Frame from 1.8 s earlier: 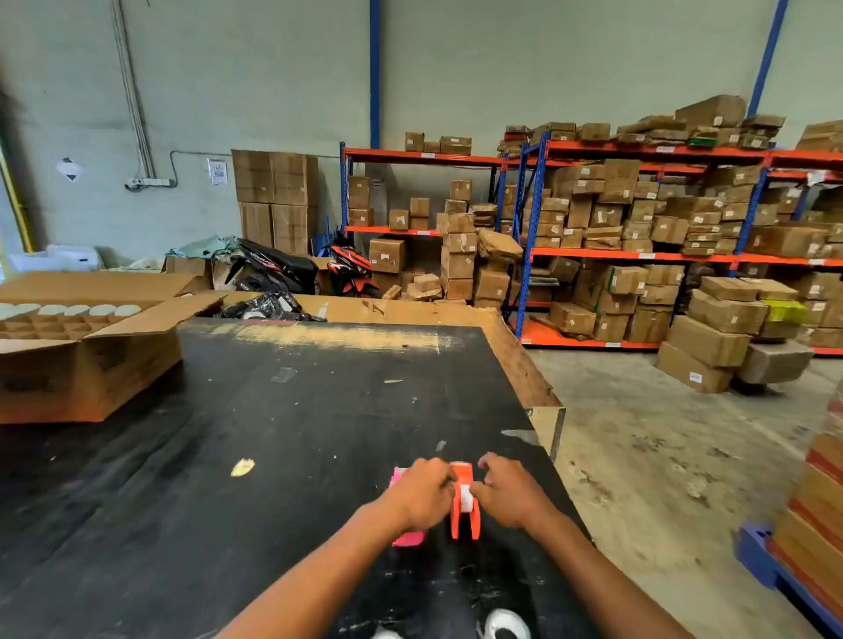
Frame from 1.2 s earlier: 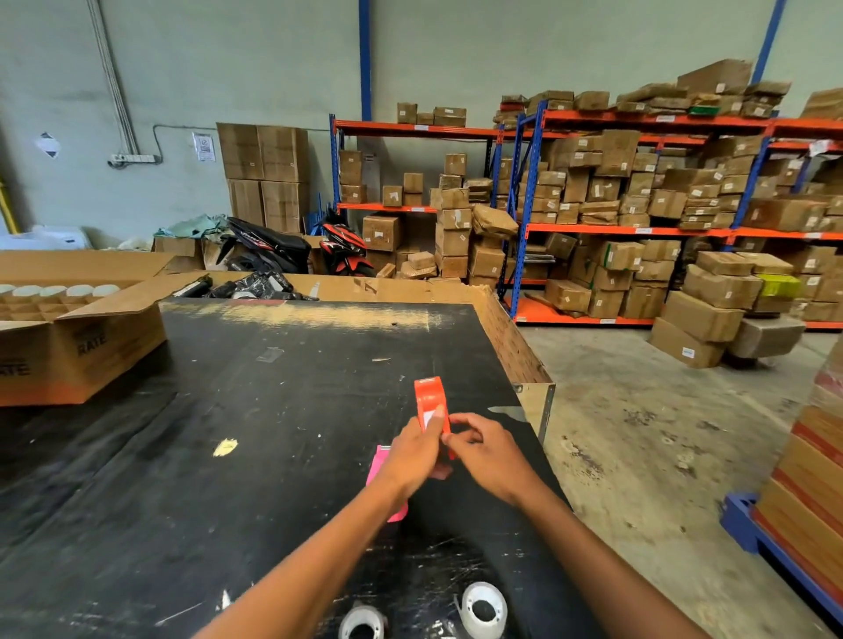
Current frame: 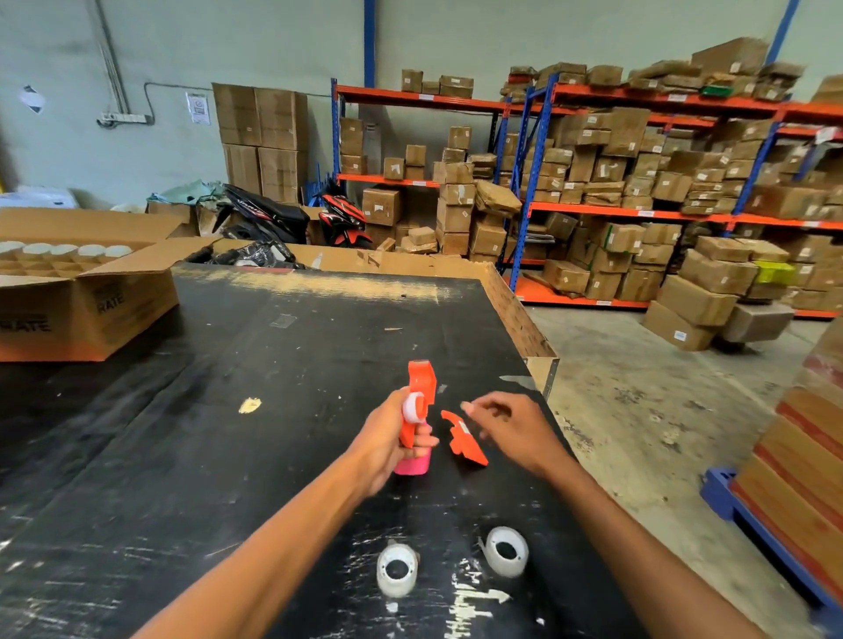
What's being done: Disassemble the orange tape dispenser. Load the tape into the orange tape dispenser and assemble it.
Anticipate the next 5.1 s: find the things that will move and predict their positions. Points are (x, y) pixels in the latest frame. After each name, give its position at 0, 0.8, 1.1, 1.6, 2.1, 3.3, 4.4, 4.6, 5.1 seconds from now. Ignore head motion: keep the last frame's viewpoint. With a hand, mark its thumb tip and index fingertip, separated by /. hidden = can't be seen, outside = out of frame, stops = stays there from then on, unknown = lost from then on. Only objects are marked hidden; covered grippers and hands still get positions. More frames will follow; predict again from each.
orange tape dispenser body: (419, 393) (539, 446) (491, 436) (449, 437) (409, 433) (398, 416) (404, 389) (408, 388) (396, 386)
orange dispenser side cover: (464, 440) (464, 440) (464, 440) (464, 440) (464, 440) (422, 412) (422, 405) (427, 407) (415, 406)
empty white tape core: (415, 407) (547, 455) (568, 554) (561, 557) stops
clear tape roll: (506, 551) (506, 551) (506, 551) (487, 527) (423, 448) (402, 421) (407, 413) (413, 415) (402, 408)
left hand: (414, 392)/(429, 410) (534, 424)/(558, 470) (490, 422)/(501, 449) (452, 433)/(454, 449) (410, 433)/(415, 446) (392, 402)/(418, 422) (395, 385)/(414, 367) (399, 388)/(417, 363) (390, 382)/(411, 368)
right hand: (463, 407)/(470, 419) (538, 458)/(538, 450) (552, 568)/(564, 541) (475, 536)/(474, 494) (429, 459)/(433, 395) (423, 419)/(416, 393) (426, 370)/(425, 333) (431, 368)/(429, 334) (412, 374)/(410, 339)

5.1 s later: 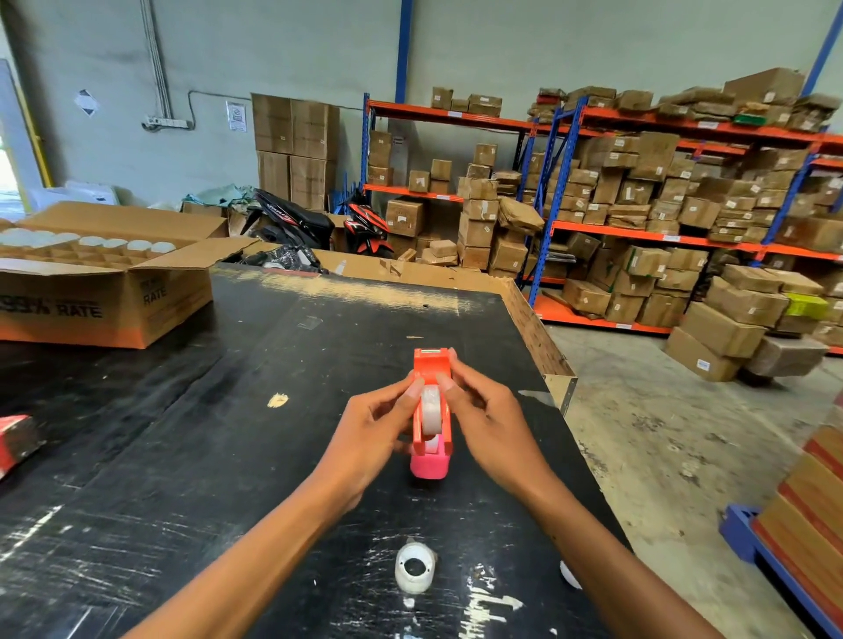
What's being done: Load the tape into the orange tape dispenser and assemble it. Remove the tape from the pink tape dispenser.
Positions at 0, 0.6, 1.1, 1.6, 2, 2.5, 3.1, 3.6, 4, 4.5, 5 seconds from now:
orange tape dispenser body: (425, 389) (425, 392) (422, 410) (440, 409) (435, 422) (433, 421) (465, 407) (519, 410) (512, 419) (478, 431) (478, 431)
orange dispenser side cover: (447, 407) (441, 415) (440, 433) (453, 432) (440, 443) (438, 442) (478, 421) (532, 424) (528, 437) (490, 442) (490, 442)
clear tape roll: (431, 410) (426, 426) (427, 435) (434, 448) (422, 455) (415, 452) (449, 429) (497, 437) (496, 450) stops
left hand: (421, 384)/(441, 373) (420, 398)/(430, 378) (420, 408)/(441, 402) (451, 425)/(448, 400) (443, 430)/(447, 405) (427, 427)/(443, 410) (458, 406)/(464, 416) (494, 405)/(504, 433) (495, 427)/(503, 449) (430, 435)/(426, 400) (434, 463)/(429, 436)
right hand: (442, 378)/(440, 345) (422, 432)/(415, 402) (431, 404)/(433, 406) (438, 379)/(441, 385) (442, 377)/(448, 388) (444, 382)/(444, 392) (485, 389)/(474, 412) (504, 418)/(491, 442) (499, 431)/(487, 453) (477, 407)/(469, 410) (431, 425)/(437, 425)

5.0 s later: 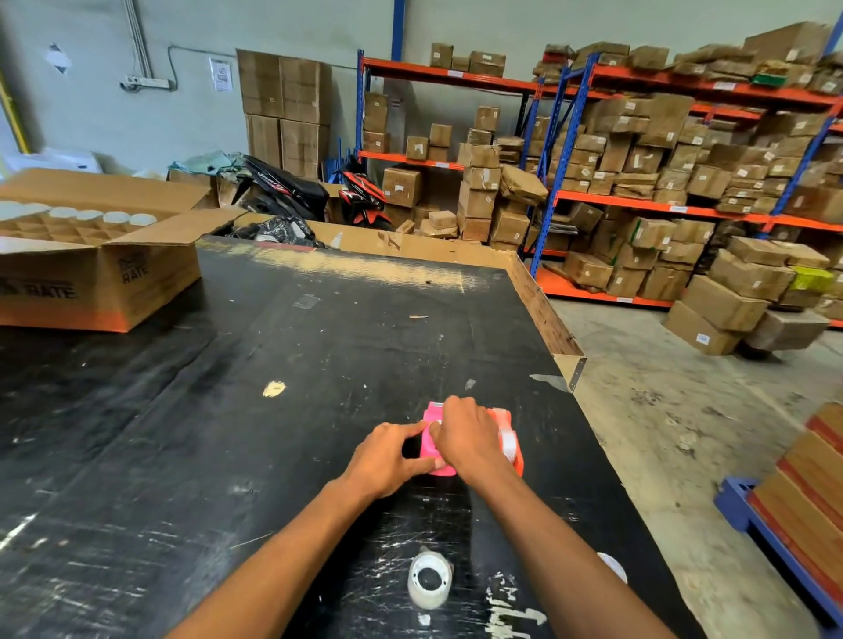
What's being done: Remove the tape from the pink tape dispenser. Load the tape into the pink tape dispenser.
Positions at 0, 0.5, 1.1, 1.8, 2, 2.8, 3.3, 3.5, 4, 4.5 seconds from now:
clear tape roll: (429, 580) (429, 580) (429, 580) (426, 578) (422, 509) (421, 467) (447, 431) (455, 416) (443, 420) (443, 434)
empty white tape core: (447, 424) (450, 420) (483, 457) (506, 548) (513, 573) stops
small translucent dispenser spindle: hidden (447, 423) (459, 472) (408, 493) (387, 491) (425, 470) hidden hidden hidden hidden
left hand: (448, 462)/(441, 430) (450, 468)/(436, 422) (460, 459)/(475, 473) (407, 491)/(413, 482) (381, 487)/(391, 478) (429, 463)/(441, 468) (434, 428)/(453, 434) (419, 420)/(440, 410) (426, 427)/(434, 422) (424, 428)/(432, 422)
right hand: (442, 418)/(448, 417) (449, 411)/(457, 419) (466, 480)/(490, 479) (402, 602)/(411, 533) (409, 530)/(414, 478) (418, 491)/(415, 444) (430, 445)/(433, 411) (443, 424)/(450, 402) (436, 427)/(443, 426) (435, 432)/(438, 429)

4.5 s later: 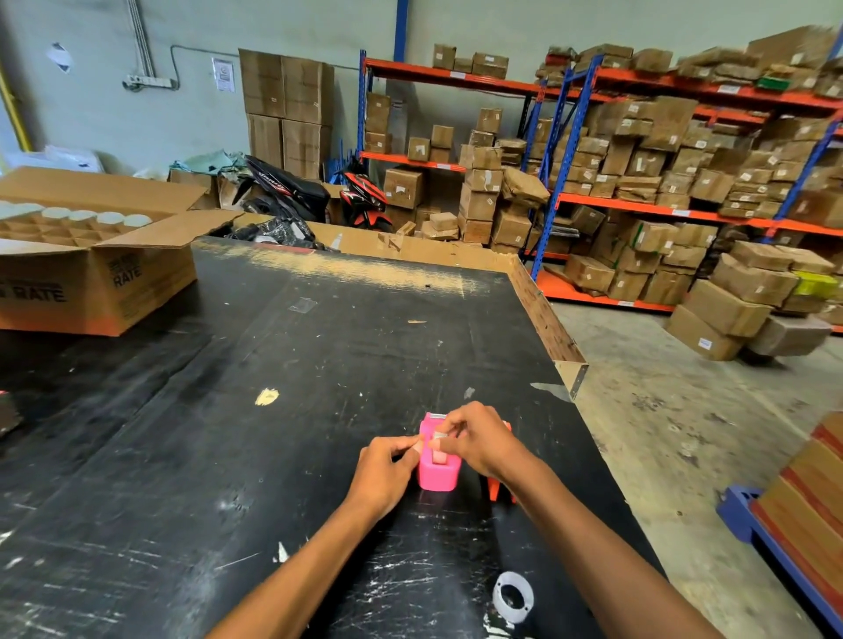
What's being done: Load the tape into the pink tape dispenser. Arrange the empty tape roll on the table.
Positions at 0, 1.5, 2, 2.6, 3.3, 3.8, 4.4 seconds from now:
empty white tape core: (604, 599) (604, 599) (604, 599) (604, 600) (604, 600) (487, 552) (386, 468)
empty white tape core: (512, 597) (512, 597) (512, 597) (512, 597) (507, 595) (401, 529) (340, 458)
left hand: (421, 441)/(429, 434) (439, 433)/(426, 453) (440, 433)/(424, 453) (440, 433)/(427, 450) (553, 592)/(532, 529) (414, 544)/(416, 522) (335, 464)/(344, 443)
right hand: (431, 445)/(435, 442) (446, 412)/(445, 420) (436, 410)/(437, 415) (439, 413)/(438, 420) (589, 592)/(592, 561) (482, 575)/(485, 548) (384, 473)/(389, 453)

